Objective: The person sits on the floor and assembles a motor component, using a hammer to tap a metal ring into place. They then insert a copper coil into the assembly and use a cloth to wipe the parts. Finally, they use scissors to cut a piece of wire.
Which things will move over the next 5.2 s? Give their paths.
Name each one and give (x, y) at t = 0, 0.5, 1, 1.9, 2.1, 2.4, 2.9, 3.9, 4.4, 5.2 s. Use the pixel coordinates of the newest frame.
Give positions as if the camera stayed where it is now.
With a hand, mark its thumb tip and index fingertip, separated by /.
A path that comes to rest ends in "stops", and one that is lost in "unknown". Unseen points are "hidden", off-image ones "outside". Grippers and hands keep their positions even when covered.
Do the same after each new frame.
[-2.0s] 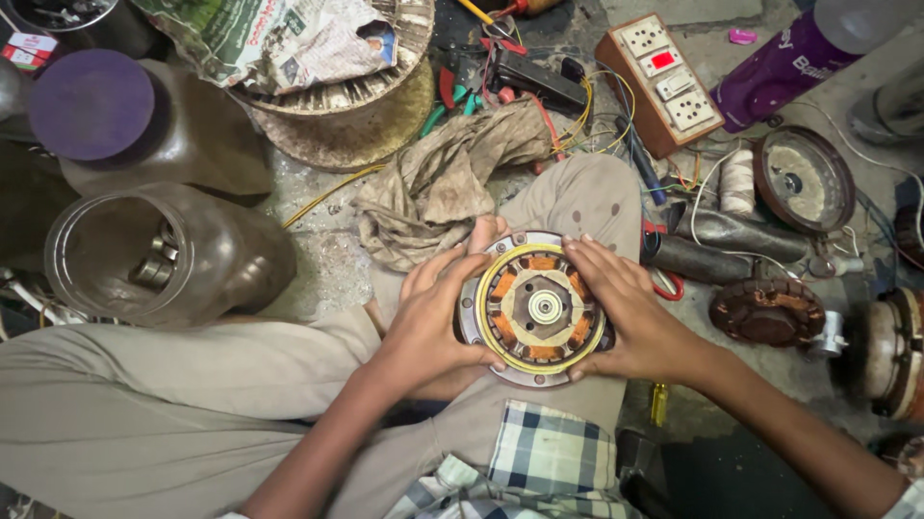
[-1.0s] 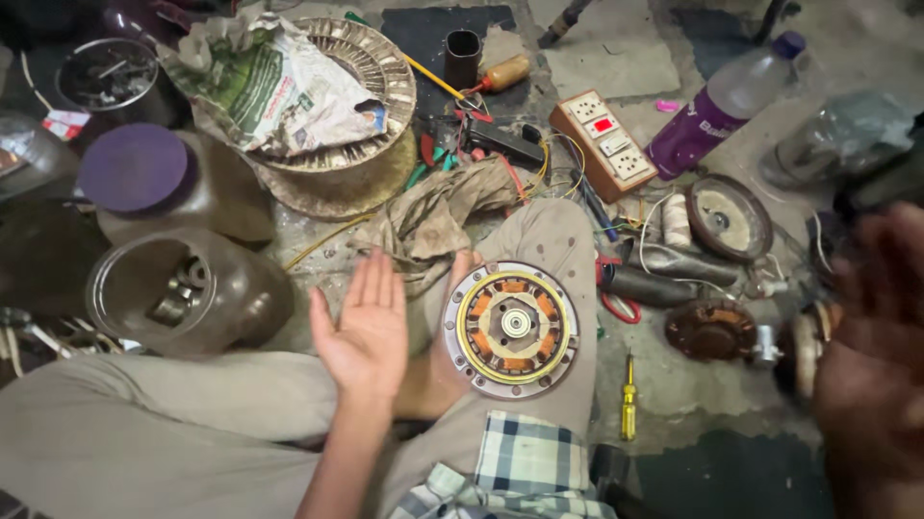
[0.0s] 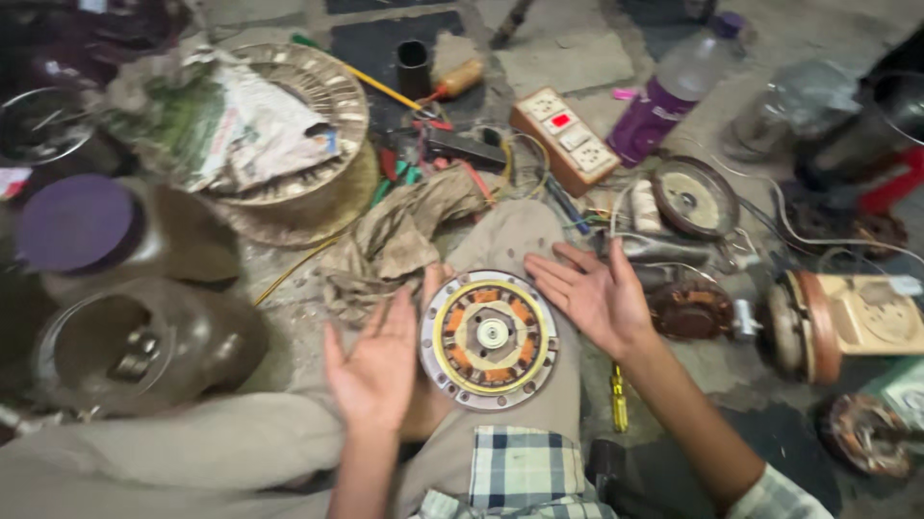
round motor housing with copper coils: (489, 339) (489, 339) (489, 339) (490, 317) (488, 318) (488, 318) (494, 315) (482, 320) (489, 334) (487, 334)
yellow-rimmed metal ring: (491, 337) (491, 337) (491, 337) (487, 310) (484, 311) (485, 313) (489, 308) (476, 318) (483, 335) (485, 332)
left hand: (320, 324)/(382, 299) (317, 334)/(350, 311) (357, 316)/(366, 308) (417, 295)/(420, 306) (417, 295)/(422, 308) (418, 294)/(425, 306) (421, 294)/(424, 304) (484, 386)/(423, 287) (490, 394)/(438, 304) (501, 395)/(445, 313)
right hand: (619, 235)/(552, 243) (609, 255)/(559, 249) (593, 248)/(557, 249) (545, 277)/(537, 270) (539, 284)/(535, 276) (538, 286)/(536, 274) (537, 281)/(537, 273) (517, 388)/(517, 266) (505, 393)/(519, 288) (505, 395)/(515, 310)

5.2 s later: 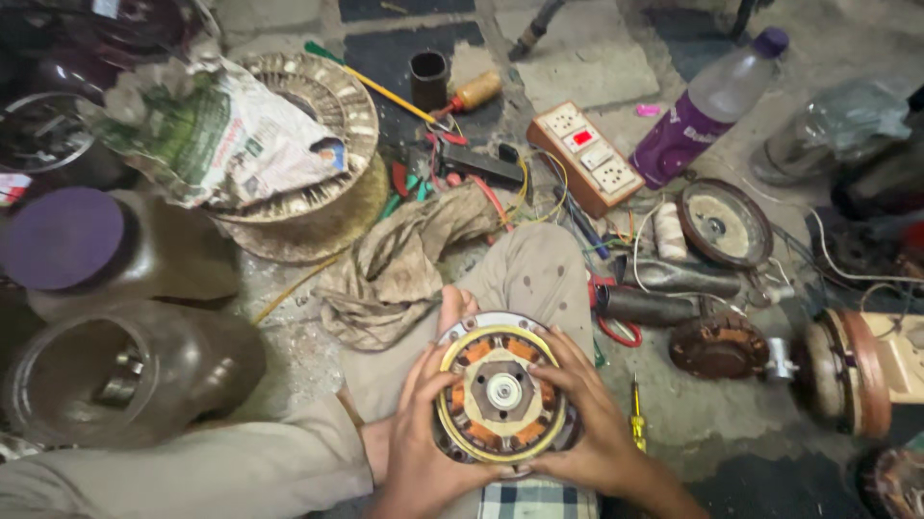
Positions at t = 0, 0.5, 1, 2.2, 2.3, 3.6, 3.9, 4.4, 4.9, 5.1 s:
round motor housing with copper coils: (502, 389) (504, 382) (516, 385) stops
yellow-rimmed metal ring: (501, 392) (501, 377) (507, 387) (343, 390) (343, 380) (363, 378) (352, 377) (349, 374) (340, 381) (349, 332)
left hand: (516, 464)/(458, 370) (505, 448)/(450, 367) (520, 457)/(463, 376) (321, 379)/(290, 346) (313, 369)/(285, 341) (329, 392)/(314, 360) (325, 382)/(305, 348) (321, 377)/(301, 341) (316, 386)/(293, 344) (326, 342)/(324, 290)
right hand: (521, 462)/(535, 367) (516, 448)/(541, 351) (525, 452)/(548, 349) (409, 449)/(376, 359) (396, 441)/(360, 358) (437, 244)/(442, 219) (624, 261)/(603, 232) (766, 343)/(758, 323) (854, 264)/(824, 244) (583, 186)/(567, 184)

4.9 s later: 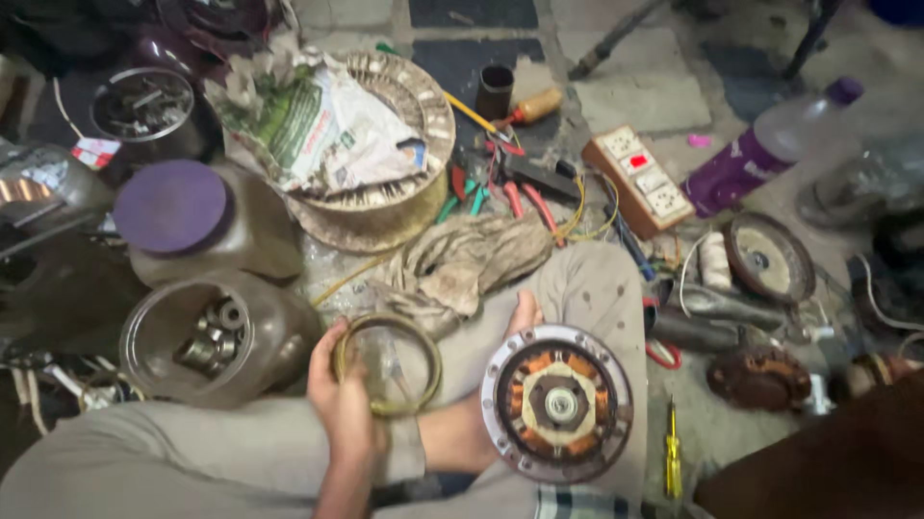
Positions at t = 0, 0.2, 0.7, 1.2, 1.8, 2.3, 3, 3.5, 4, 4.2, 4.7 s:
yellow-rimmed metal ring: (387, 366) (411, 318) (428, 254) (354, 265) (385, 280) (409, 286) (367, 287) (379, 287) stops
dirty beige cloth: (459, 264) (459, 264) (459, 264) (406, 282) (393, 333) (408, 305) stops
red-handled scissors: (658, 340) (658, 340) (658, 340) (658, 340) (658, 340) (658, 340) (662, 306) (746, 165) (597, 231) stops
left hand: (363, 367)/(346, 324) (387, 325)/(394, 274) (395, 257)/(409, 215) (326, 277)/(335, 224) (351, 289)/(372, 248) (396, 288)/(407, 251) (355, 250)/(364, 237) (363, 268)/(377, 233) (358, 266)/(369, 232) (359, 266)/(369, 232) (359, 260)/(368, 225)
right hand: (916, 313)/(884, 291) (647, 208)/(629, 204) (534, 195)/(550, 180) (439, 300)/(425, 281) (410, 316)/(419, 300) (667, 275)/(663, 282) (678, 251)/(690, 251) (805, 124)/(829, 128) (693, 189)/(693, 184) (659, 243)/(655, 234) (708, 185)/(698, 180)

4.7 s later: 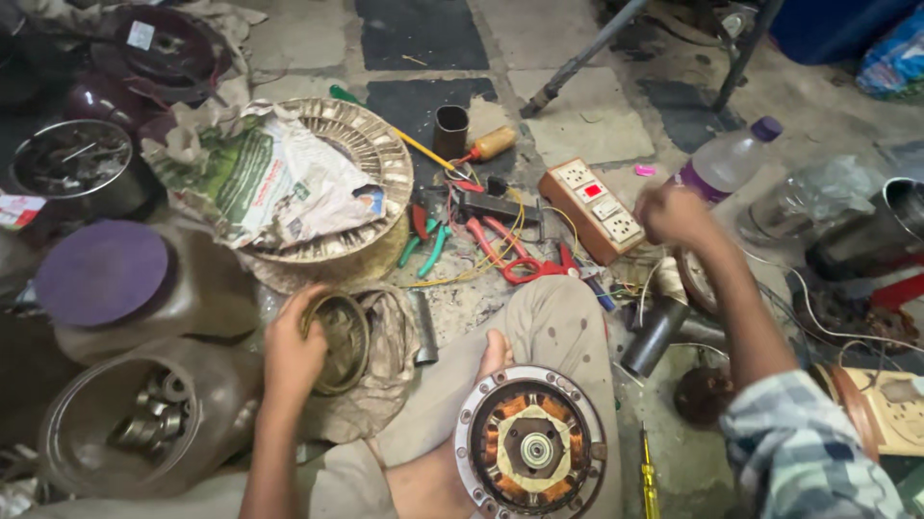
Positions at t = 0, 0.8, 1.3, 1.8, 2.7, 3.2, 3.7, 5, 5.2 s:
yellow-rimmed metal ring: (335, 343) (333, 347) (356, 336) (571, 262) (623, 296) (629, 302) (608, 305) stops
red-handled scissors: (549, 268) (541, 277) (639, 239) (633, 356) (630, 362) (633, 369) (649, 371) (759, 424) (678, 400)
left hand: (312, 324)/(320, 287) (311, 328)/(317, 291) (335, 319)/(347, 280) (576, 258)/(593, 235) (652, 290)/(661, 276) (663, 298)/(673, 290) (652, 287)/(664, 281) (646, 286)/(657, 279) (654, 287)/(666, 282)
right hand: (651, 213)/(642, 208) (567, 282)/(567, 259) (644, 230)/(651, 223) (631, 373)/(623, 351) (609, 363)/(615, 357) (613, 366)/(617, 363) (624, 360)/(632, 357) (730, 391)/(715, 375) (649, 385)/(651, 381)

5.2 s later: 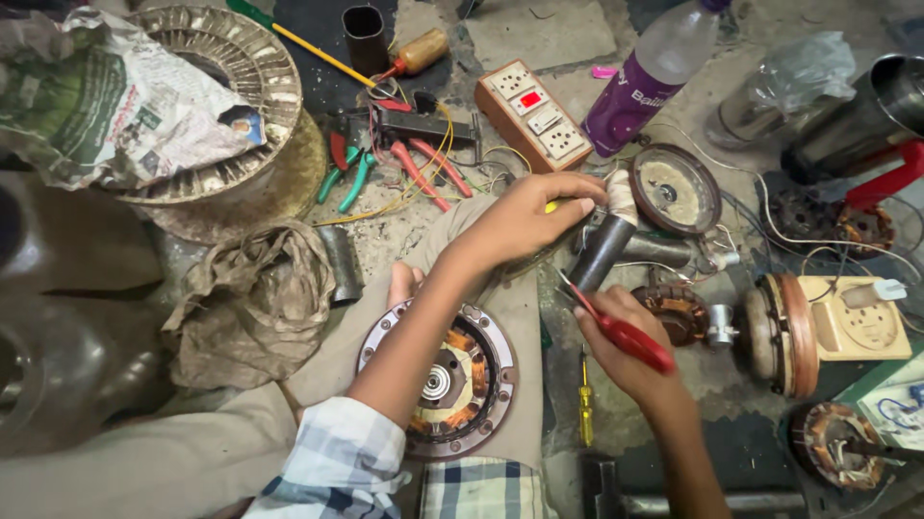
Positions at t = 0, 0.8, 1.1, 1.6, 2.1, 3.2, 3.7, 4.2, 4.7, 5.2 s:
yellow-rimmed metal ring: (543, 231) (559, 219) (553, 221) (551, 220) (550, 219) (547, 218) (552, 215) (553, 214) hidden hidden
red-handled scissors: (618, 329) (594, 310) (576, 314) (545, 318) (536, 307) (527, 314) (537, 315) (534, 315) (546, 312) (568, 309)
left hand: (587, 206)/(602, 199) (603, 209)/(615, 200) (603, 211)/(618, 201) (555, 228)/(548, 215) (572, 215)/(576, 201) (575, 212)/(579, 193) (577, 217)/(582, 195) (575, 216)/(581, 194) (591, 202)/(587, 189) (587, 207)/(587, 196)
right hand: (583, 315)/(587, 310) (561, 299)/(567, 293) (555, 302)/(561, 293) (530, 306)/(540, 298) (524, 302)/(538, 288) (527, 311)/(538, 309) (528, 311)/(539, 300) (536, 308)/(542, 289) (545, 308)/(554, 303) (548, 296)/(560, 295)

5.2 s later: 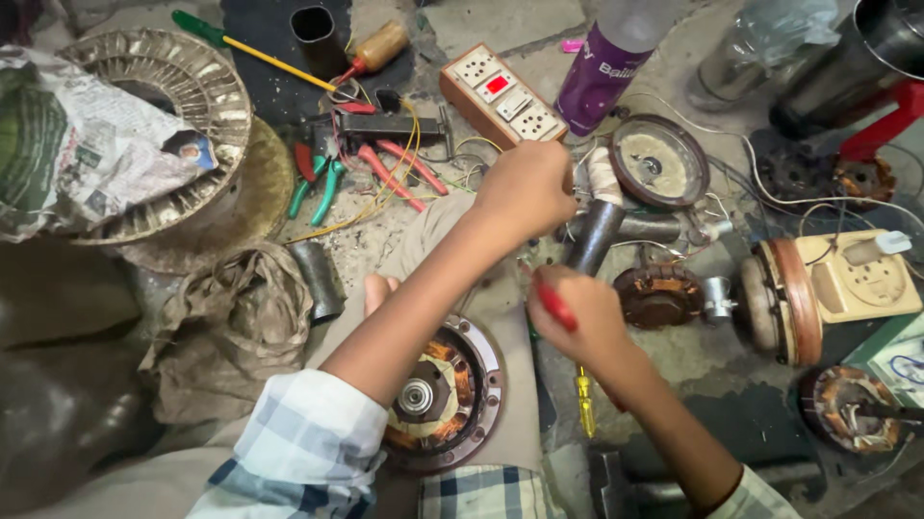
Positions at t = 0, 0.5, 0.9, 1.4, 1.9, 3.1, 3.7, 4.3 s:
yellow-rimmed metal ring: hidden hidden (549, 215) (557, 197) (571, 204) (572, 210) (573, 203) hidden
red-handled scissors: (556, 306) (571, 302) (559, 298) (536, 318) (588, 287) (549, 297) (564, 285) (550, 270)
left hand: (563, 199)/(562, 187) (568, 198)/(578, 185) (566, 222)/(585, 190) (587, 190)/(595, 179) (598, 204)/(601, 192) (600, 208)/(602, 196) (598, 199)/(604, 185) (592, 181)/(593, 169)
right hand: (534, 295)/(547, 292) (549, 298)/(563, 290) (560, 283)/(569, 271) (528, 302)/(541, 289) (571, 289)/(582, 296) (541, 294)/(552, 286) (547, 286)/(557, 284) (546, 277)/(549, 266)

